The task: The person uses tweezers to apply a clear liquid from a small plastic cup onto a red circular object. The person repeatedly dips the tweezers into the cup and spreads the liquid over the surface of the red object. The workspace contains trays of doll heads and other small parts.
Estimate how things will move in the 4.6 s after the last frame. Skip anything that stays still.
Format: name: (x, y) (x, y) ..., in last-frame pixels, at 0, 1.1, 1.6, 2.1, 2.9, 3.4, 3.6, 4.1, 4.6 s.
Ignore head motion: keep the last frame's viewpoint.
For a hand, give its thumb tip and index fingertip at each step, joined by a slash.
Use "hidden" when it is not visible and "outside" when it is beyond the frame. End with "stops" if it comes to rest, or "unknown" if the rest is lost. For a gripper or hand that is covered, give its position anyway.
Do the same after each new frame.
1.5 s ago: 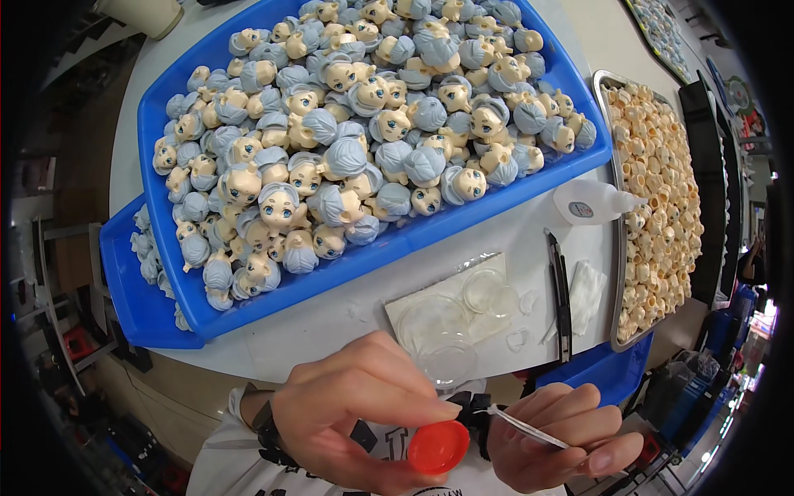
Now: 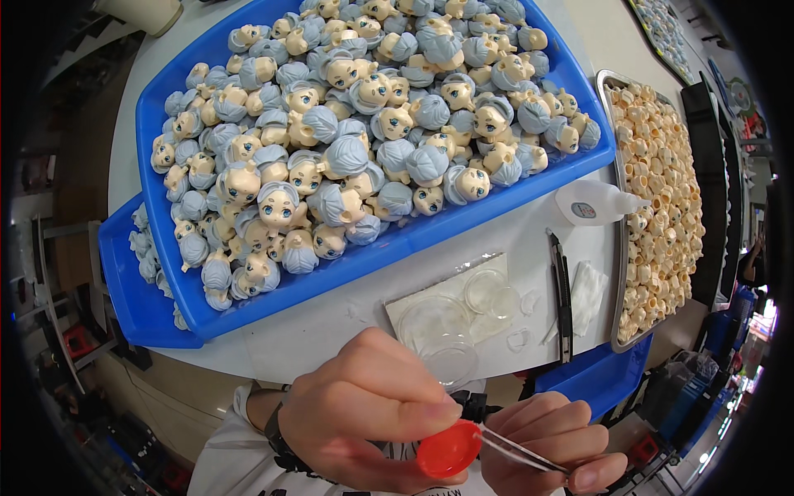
red round plastic cap: (449, 449) (445, 435) (440, 437) (436, 440) (441, 440) (435, 436) (436, 437) (429, 421) (429, 411)
metal tweezers: (526, 454) (517, 442) (522, 443) (520, 449) (520, 443) (517, 447) (530, 455) (515, 470) (510, 472)
left hand: (445, 471)/(460, 416) (469, 457)/(423, 411) (453, 460)/(433, 406) (447, 467)/(431, 406) (436, 476)/(447, 403) (429, 474)/(435, 399) (420, 469)/(455, 410) (381, 431)/(460, 412) (361, 441)/(470, 387)
right hand: (558, 495)/(588, 479) (553, 488)/(581, 476) (550, 481)/(582, 463) (546, 495)/(581, 479) outside/(593, 472) (555, 492)/(591, 473) outside/(597, 479) outside/(579, 488) outside

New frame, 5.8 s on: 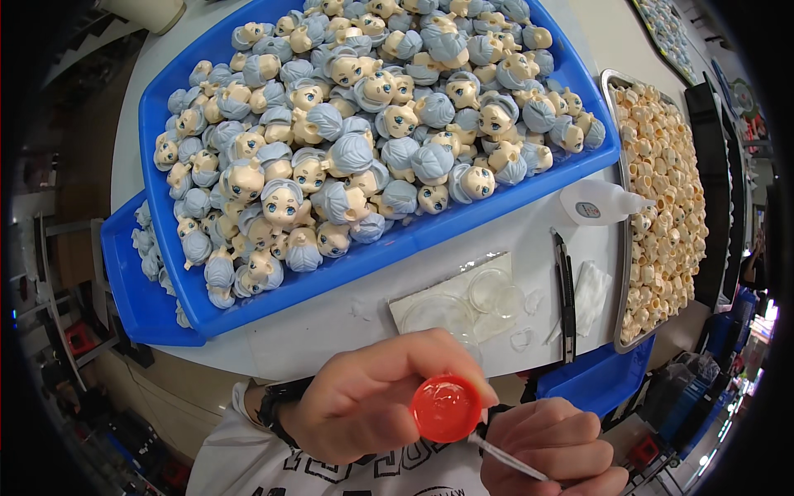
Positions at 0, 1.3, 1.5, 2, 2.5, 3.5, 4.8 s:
red round plastic cap: (447, 408) (444, 407) (423, 401) (449, 414) (454, 408) (451, 401) (450, 401)
metal tweezers: (511, 461) (515, 458) (501, 442) (512, 470) (494, 461) (502, 459) (491, 456)
left hand: (396, 421)/(473, 388) (387, 433)/(484, 387) (386, 445)/(461, 376) (448, 469)/(444, 378) (452, 450)/(437, 374) (460, 439)/(436, 370) (451, 430)/(434, 375)
right hand: outside/(572, 494) (526, 495)/(571, 484) (545, 490)/(579, 478) outside/(577, 485) (513, 495)/(557, 490) (510, 493)/(560, 491) (498, 485)/(550, 491)

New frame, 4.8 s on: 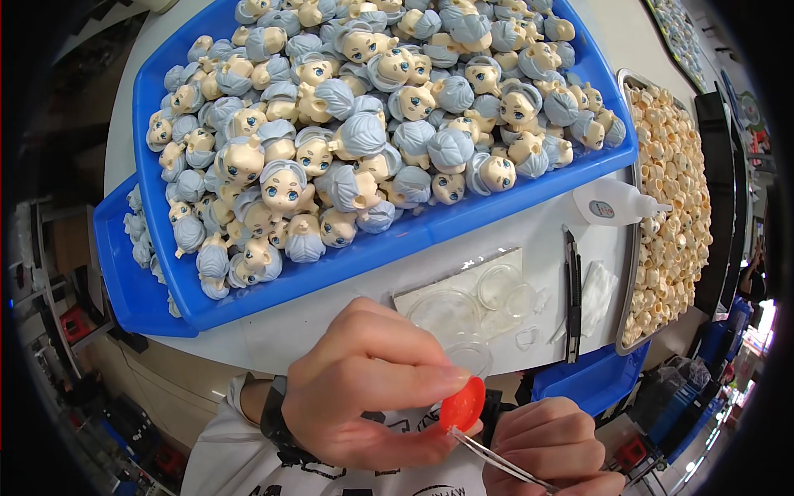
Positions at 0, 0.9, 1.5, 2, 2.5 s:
metal tweezers: (502, 463) (493, 463) (487, 472) (495, 467) (507, 469)
left hand: (460, 434)/(450, 380) (462, 428)/(448, 375) (456, 445)/(445, 380) (464, 443)/(451, 378) (465, 453)/(450, 379)
right hand: (509, 492)/outside (498, 493)/outside outside outside outside/(567, 491)

